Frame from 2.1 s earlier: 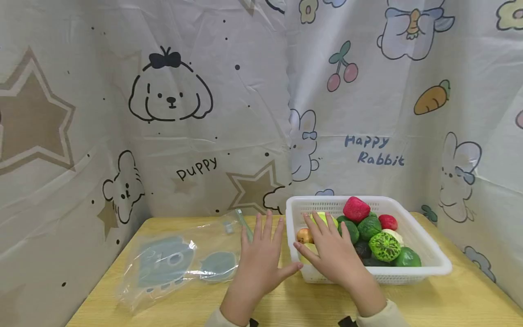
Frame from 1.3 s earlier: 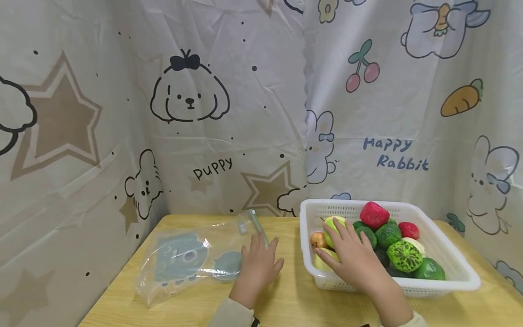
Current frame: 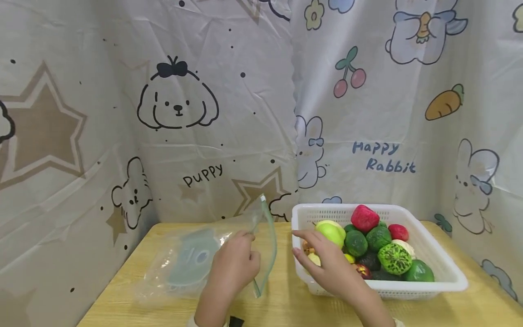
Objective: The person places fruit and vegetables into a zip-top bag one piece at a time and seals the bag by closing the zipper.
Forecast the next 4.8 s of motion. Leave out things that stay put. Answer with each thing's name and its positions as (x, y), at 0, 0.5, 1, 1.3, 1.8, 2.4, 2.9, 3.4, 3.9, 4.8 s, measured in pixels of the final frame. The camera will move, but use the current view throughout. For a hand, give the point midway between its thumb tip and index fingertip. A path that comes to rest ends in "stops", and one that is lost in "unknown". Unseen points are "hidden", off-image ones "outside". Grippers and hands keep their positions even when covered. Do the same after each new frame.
clear zip-top bag: (204, 261) (254, 250) (271, 232) (274, 232) (274, 235) (273, 235) (274, 231) stops
green pear: (329, 234) (329, 234) (329, 234) (329, 234) (324, 236) (331, 196) (305, 215) (301, 217) (260, 266) (254, 269)
left hand: (247, 246) (244, 233) (269, 228) (270, 224) (266, 227) (262, 218) (271, 214) stops
right hand: (284, 241) (295, 241) (306, 217) (324, 222) (314, 233) (330, 196) (302, 219) (303, 218) (295, 242) (318, 216)

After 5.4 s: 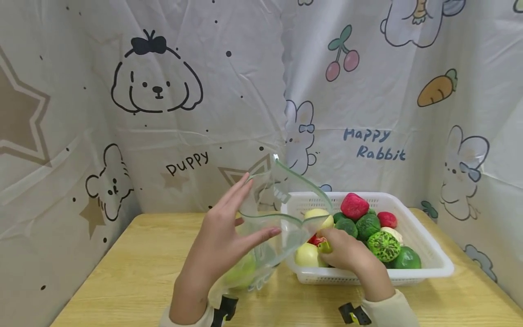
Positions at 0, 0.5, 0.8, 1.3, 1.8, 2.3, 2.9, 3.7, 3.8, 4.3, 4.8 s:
clear zip-top bag: (266, 223) (261, 222) (261, 218) stops
green pear: (240, 272) (236, 271) (233, 268) (233, 268) (234, 268) (235, 268) (233, 269) (228, 270) stops
yellow banana: (324, 245) (329, 241) (330, 237) (333, 228) (341, 184) (315, 184) (290, 212) (258, 257) stops
left hand: (261, 201) (259, 200) (253, 197) (253, 197) (253, 196) (256, 196) (255, 197) stops
right hand: (310, 243) (314, 243) (317, 231) (324, 215) (347, 189) (341, 188) (309, 200) (318, 201) (321, 209) (336, 250) (324, 255)

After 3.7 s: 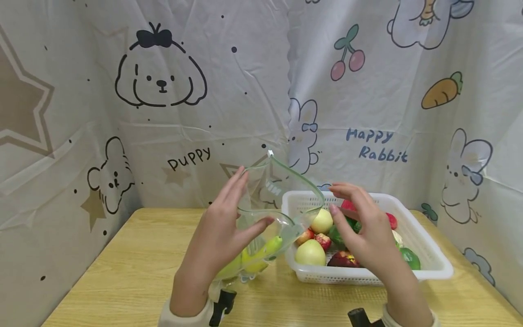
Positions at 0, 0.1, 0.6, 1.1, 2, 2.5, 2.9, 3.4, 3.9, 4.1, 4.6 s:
yellow banana: (260, 254) (259, 255) (260, 255) (259, 254) (260, 255) (263, 256) (263, 258) (263, 257) (262, 257) (262, 257) (254, 268)
dark red wrinkled fruit: (343, 260) (343, 260) (343, 260) (336, 258) (351, 202) (338, 184) (325, 188) (317, 190) (313, 190) (312, 190) (254, 254)
right hand: (321, 200) (323, 209) (336, 250) (324, 254) (343, 199) (338, 187) (324, 188) (318, 193) (316, 196) (315, 195) (320, 190)

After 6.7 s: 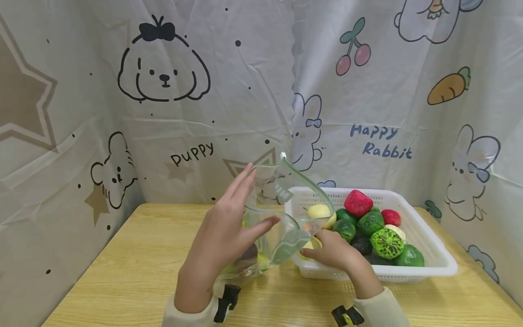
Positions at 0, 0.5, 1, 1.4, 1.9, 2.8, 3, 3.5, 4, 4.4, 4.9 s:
dark red wrinkled fruit: (247, 257) (247, 257) (247, 257) (246, 259) (248, 260) (240, 269) stops
pale yellow pear: (309, 247) (310, 246) (323, 233) (349, 194) (346, 181) (261, 260) stops
right hand: (295, 242) (297, 240) (313, 221) (341, 189) (342, 182) (331, 190) (336, 189) (407, 172) (389, 205) (373, 230) (369, 233)

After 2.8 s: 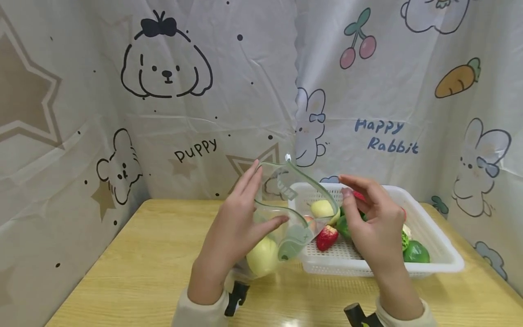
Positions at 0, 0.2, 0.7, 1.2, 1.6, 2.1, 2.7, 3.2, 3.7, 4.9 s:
clear zip-top bag: (275, 213) (274, 211) (269, 210) (271, 208) (271, 209) (271, 210) (273, 215) (275, 219) (272, 216) (250, 214)
dark red wrinkled fruit: (243, 264) (242, 264) (239, 262) (239, 261) (239, 261) (239, 262) (241, 264) (243, 266) (242, 265) (238, 248)
bumpy bright green vegetable: (404, 239) (404, 239) (404, 239) (404, 239) (388, 237) (388, 238) (381, 204) (365, 177) (324, 185) (259, 231)
right hand: (334, 186) (339, 185) (411, 168) (393, 201) (377, 226) (373, 229) (369, 198) (348, 179) (320, 188) (280, 181)

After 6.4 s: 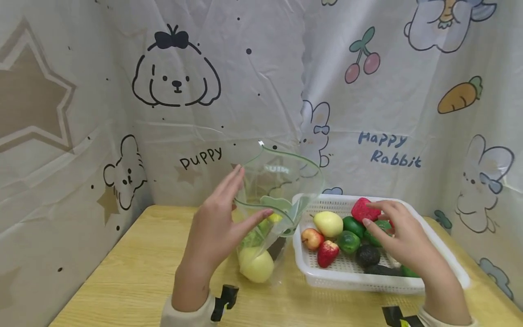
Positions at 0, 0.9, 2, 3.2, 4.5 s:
clear zip-top bag: (270, 209) (273, 208) (283, 210) hidden (289, 211)
bumpy bright green vegetable: (253, 236) (255, 236) (258, 225) hidden (262, 223)
round dark green vegetable: (348, 242) (348, 247) (379, 186) hidden hidden
left hand: (253, 189) (257, 189) (268, 191) unknown
right hand: (353, 212) (332, 245) (360, 194) (337, 195) (351, 259)

